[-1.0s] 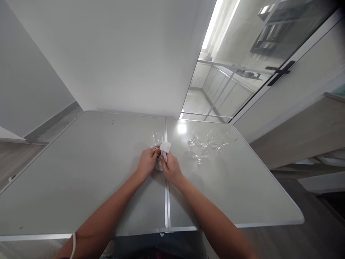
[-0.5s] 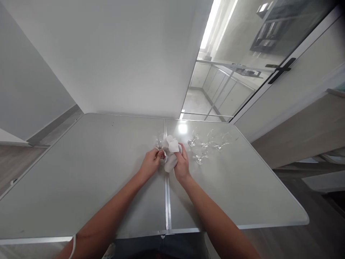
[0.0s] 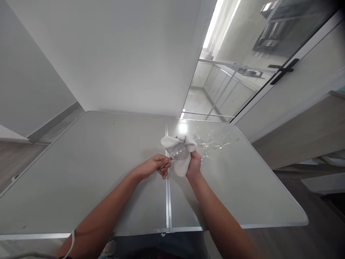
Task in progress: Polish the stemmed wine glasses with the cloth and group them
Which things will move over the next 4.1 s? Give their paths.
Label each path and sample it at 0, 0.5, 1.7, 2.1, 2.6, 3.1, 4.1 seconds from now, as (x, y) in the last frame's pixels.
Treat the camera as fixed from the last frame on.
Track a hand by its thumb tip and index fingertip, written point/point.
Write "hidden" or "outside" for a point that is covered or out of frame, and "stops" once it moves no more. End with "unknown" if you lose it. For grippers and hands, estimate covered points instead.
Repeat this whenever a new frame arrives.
clear stemmed wine glass: (176, 154) (177, 157) (155, 141) (174, 146) (176, 154) (241, 161) (223, 153)
white polishing cloth: (181, 155) (181, 158) (167, 169) (168, 173) (170, 175) (233, 190) (229, 194)
left hand: (171, 159)/(163, 169) (171, 161)/(164, 171) (161, 147)/(161, 147) (166, 152)/(166, 149) (167, 156)/(170, 151) (167, 153)/(160, 164) (166, 153)/(159, 163)
right hand: (188, 145)/(181, 147) (190, 147)/(182, 151) (174, 154)/(167, 151) (165, 156)/(163, 159) (163, 156)/(162, 158) (227, 162)/(225, 162) (222, 170)/(223, 176)

